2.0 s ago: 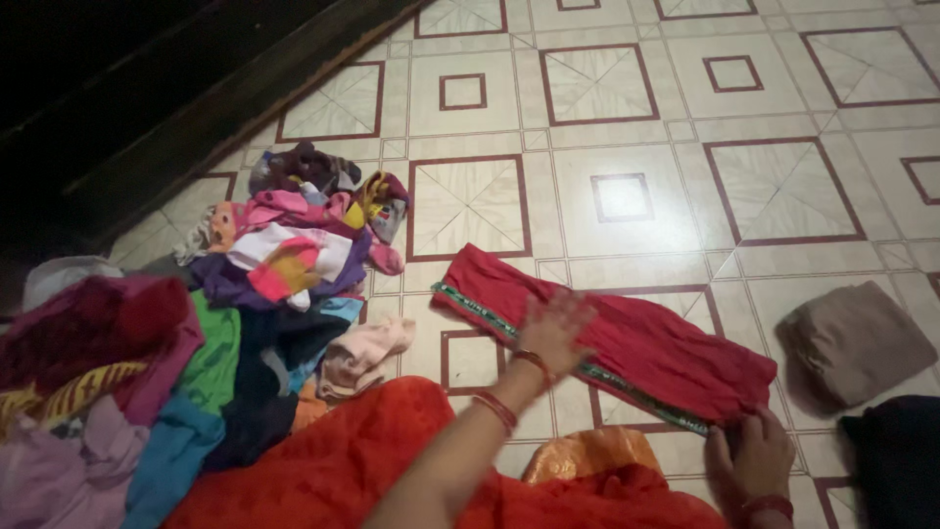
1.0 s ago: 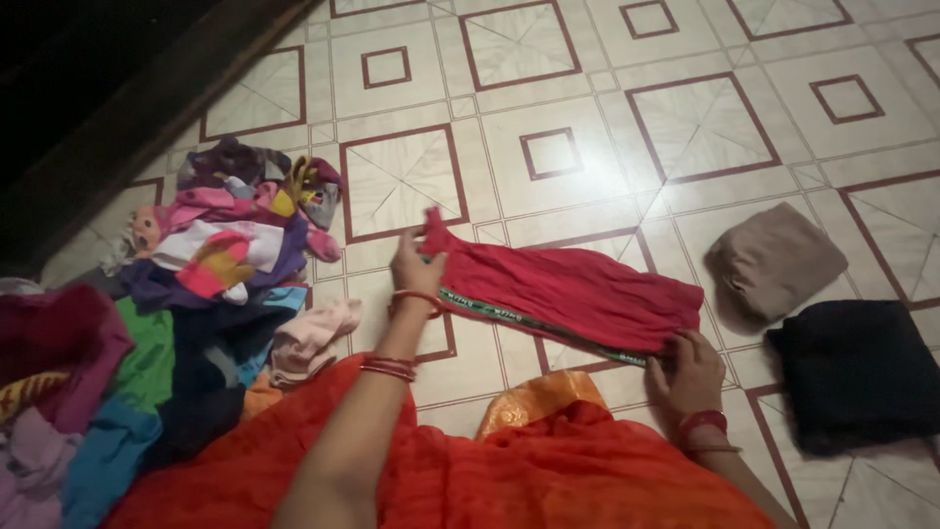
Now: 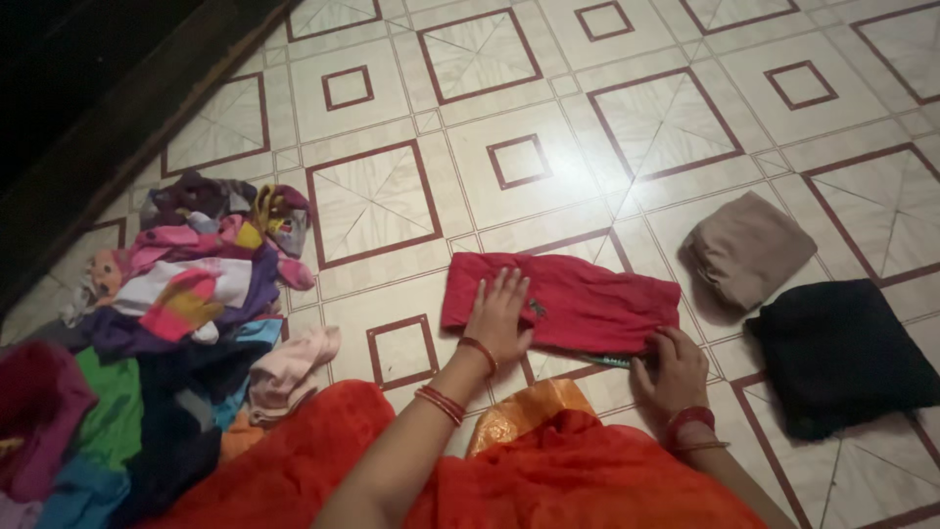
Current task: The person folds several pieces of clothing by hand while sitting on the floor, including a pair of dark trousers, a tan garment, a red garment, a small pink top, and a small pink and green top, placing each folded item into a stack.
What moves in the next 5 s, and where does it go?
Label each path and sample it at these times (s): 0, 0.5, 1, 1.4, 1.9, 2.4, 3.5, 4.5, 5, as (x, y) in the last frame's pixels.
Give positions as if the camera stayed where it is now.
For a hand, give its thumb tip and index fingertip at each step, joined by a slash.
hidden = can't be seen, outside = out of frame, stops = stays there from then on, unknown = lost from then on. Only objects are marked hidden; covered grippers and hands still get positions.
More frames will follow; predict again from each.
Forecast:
red garment with green side stripe: (562, 306) (562, 305) (561, 307) (564, 306) (540, 304) (569, 302) (592, 302) (583, 303) (583, 302)
left hand: (534, 332)/(526, 281) (524, 339)/(524, 293) (510, 299)/(503, 269) (476, 304)/(465, 254) (439, 298)/(449, 264) (504, 279)/(516, 246) (601, 343)/(597, 291) (624, 321)/(632, 278) (561, 321)/(552, 275)
right hand: (636, 363)/(652, 334) (637, 362)/(653, 335) (642, 360)/(670, 328) (644, 359)/(667, 328) (641, 361)/(650, 328) (636, 369)/(648, 333) (630, 369)/(640, 325) (622, 372)/(628, 329) (623, 368)/(632, 324)

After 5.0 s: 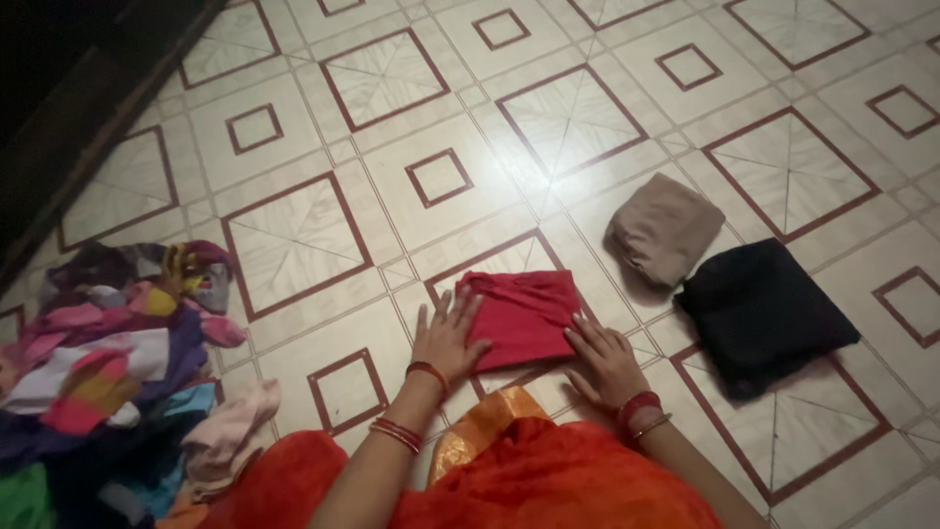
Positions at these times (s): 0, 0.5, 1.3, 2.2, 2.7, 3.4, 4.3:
red garment with green side stripe: (520, 316) (520, 318) (566, 347) (800, 294) (788, 297) (775, 290) outside
left hand: (500, 339)/(485, 294) (507, 329)/(485, 285) (568, 354)/(532, 320) (538, 398)/(530, 347) (535, 396)/(529, 346) (525, 396)/(517, 348) (271, 423)/(259, 391)
right hand: (570, 373)/(569, 329) (571, 373)/(570, 331) (584, 364)/(595, 332) (820, 305)/(812, 298) (770, 314)/(871, 321) (688, 343)/(724, 290) (429, 469)/(410, 423)

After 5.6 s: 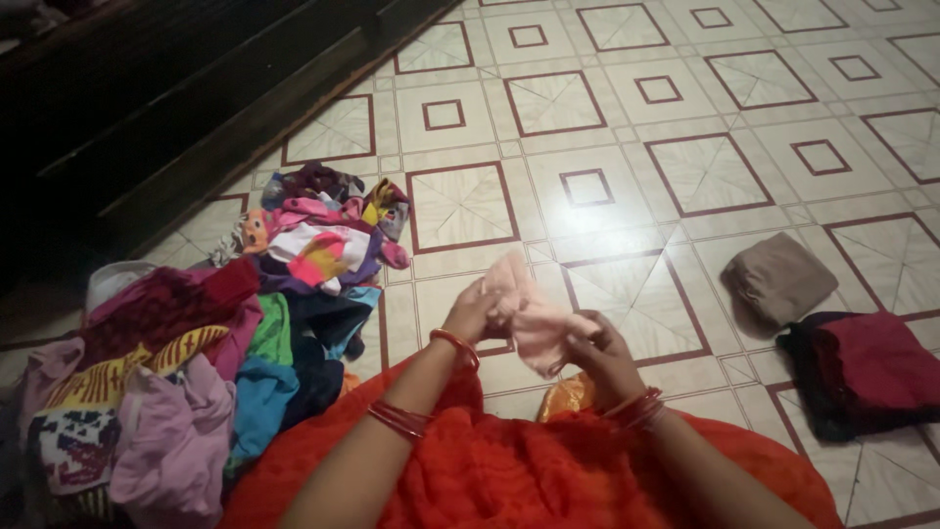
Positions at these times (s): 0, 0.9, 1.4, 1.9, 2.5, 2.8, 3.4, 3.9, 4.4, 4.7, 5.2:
small pale pink top: (532, 316) (563, 376) (544, 343) (543, 322) (563, 299) (565, 317) (552, 350) (545, 321) (530, 302) (533, 298) (546, 284)
left hand: (504, 292)/(511, 283) (540, 395)/(544, 386) (531, 341)/(534, 316) (513, 321)/(515, 303) (523, 292)/(526, 279) (525, 300)/(531, 290) (523, 330)/(537, 310) (536, 362)/(541, 344) (497, 312)/(504, 299) (511, 345)/(507, 324) (499, 269)/(501, 267)
right hand: (572, 337)/(568, 321) (565, 337)/(565, 329) (560, 339)/(558, 320) (580, 327)/(574, 317) (602, 303)/(598, 293) (610, 303)/(603, 295) (581, 343)/(582, 336) (580, 355)/(576, 331) (573, 336)/(572, 330) (590, 343)/(578, 326) (600, 290)/(598, 281)

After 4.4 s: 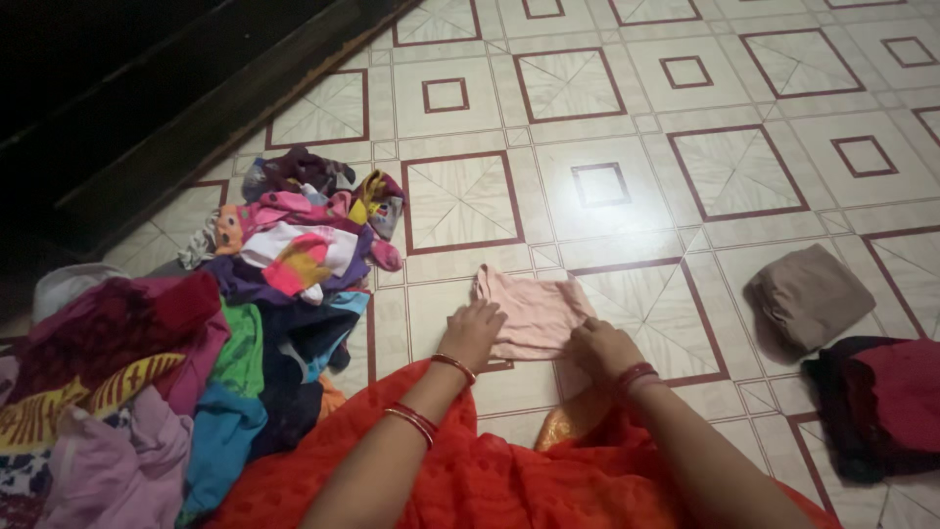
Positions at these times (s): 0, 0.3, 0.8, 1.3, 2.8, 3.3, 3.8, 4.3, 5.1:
small pale pink top: (532, 313) (535, 309) (549, 297) (534, 319) (535, 327) (519, 318) (527, 324) (530, 322) (562, 336)
left hand: (495, 324)/(503, 310) (510, 361)/(506, 338) (499, 282)/(501, 279) (545, 325)/(545, 329) (513, 325)/(503, 286) (554, 354)/(549, 309) (511, 317)/(497, 279) (502, 314)/(505, 278) (579, 394)/(590, 356)
right hand: (576, 351)/(576, 344) (595, 360)/(583, 341) (608, 305)/(606, 294) (573, 343)/(572, 304) (584, 340)/(587, 308) (549, 369)/(576, 308) (548, 370)/(575, 306) (548, 341)/(567, 302) (587, 311)/(597, 293)

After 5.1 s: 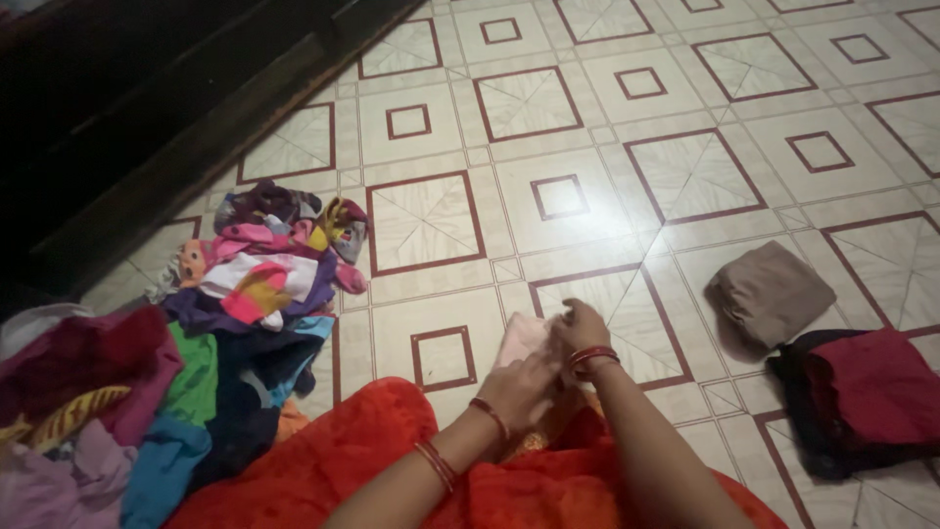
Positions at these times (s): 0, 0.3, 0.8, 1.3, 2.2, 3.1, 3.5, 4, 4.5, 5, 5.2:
small pale pink top: (529, 347) (531, 362) (522, 362) (530, 367) (806, 265) (768, 266) (801, 244) (775, 264) (771, 268) (771, 289) (771, 289)
left hand: (543, 404)/(553, 366) (534, 377)/(527, 335) (490, 348)/(475, 316) stops
right hand: (556, 321)/(566, 303) (535, 346)/(518, 313) (532, 358)/(533, 310) (539, 351)/(552, 347) (792, 264)/(807, 259) (756, 287)/(756, 280) (786, 250)/(786, 260) (747, 273)/(761, 266) (682, 291)/(735, 253) (670, 268)/(719, 219) (577, 305)/(588, 251)

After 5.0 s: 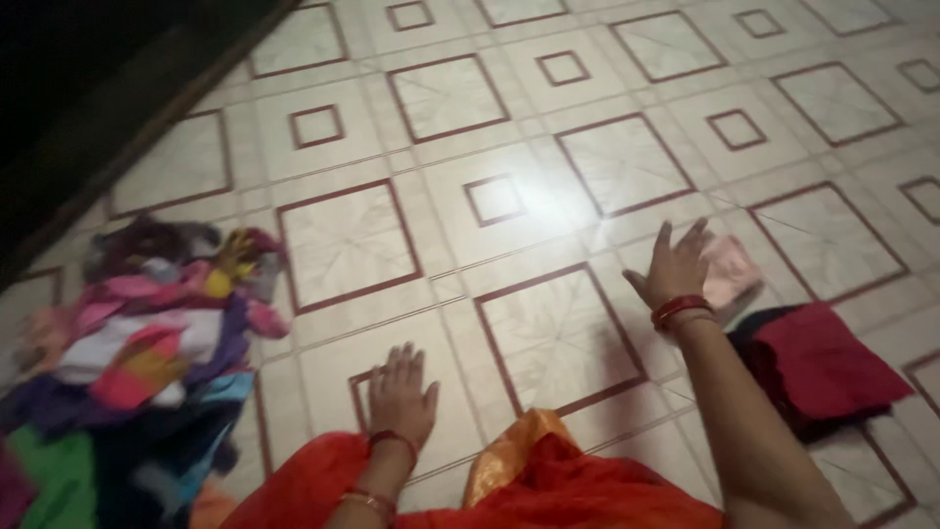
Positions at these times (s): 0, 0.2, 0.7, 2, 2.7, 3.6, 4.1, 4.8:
lilac-pink top: hidden hidden outside outside outside (479, 472) (505, 480) (505, 459)
left hand: (435, 385)/(418, 352) (437, 392)/(421, 359) (437, 404)/(419, 367) outside outside outside/(411, 471) outside/(478, 453) (449, 482)/(461, 465)
right hand: (622, 275)/(664, 220) (534, 343)/(538, 280) (502, 435)/(490, 392) (490, 464)/(470, 429) (477, 501)/(459, 452) (487, 509)/(462, 475) (535, 477)/(485, 444) (590, 476)/(534, 423)

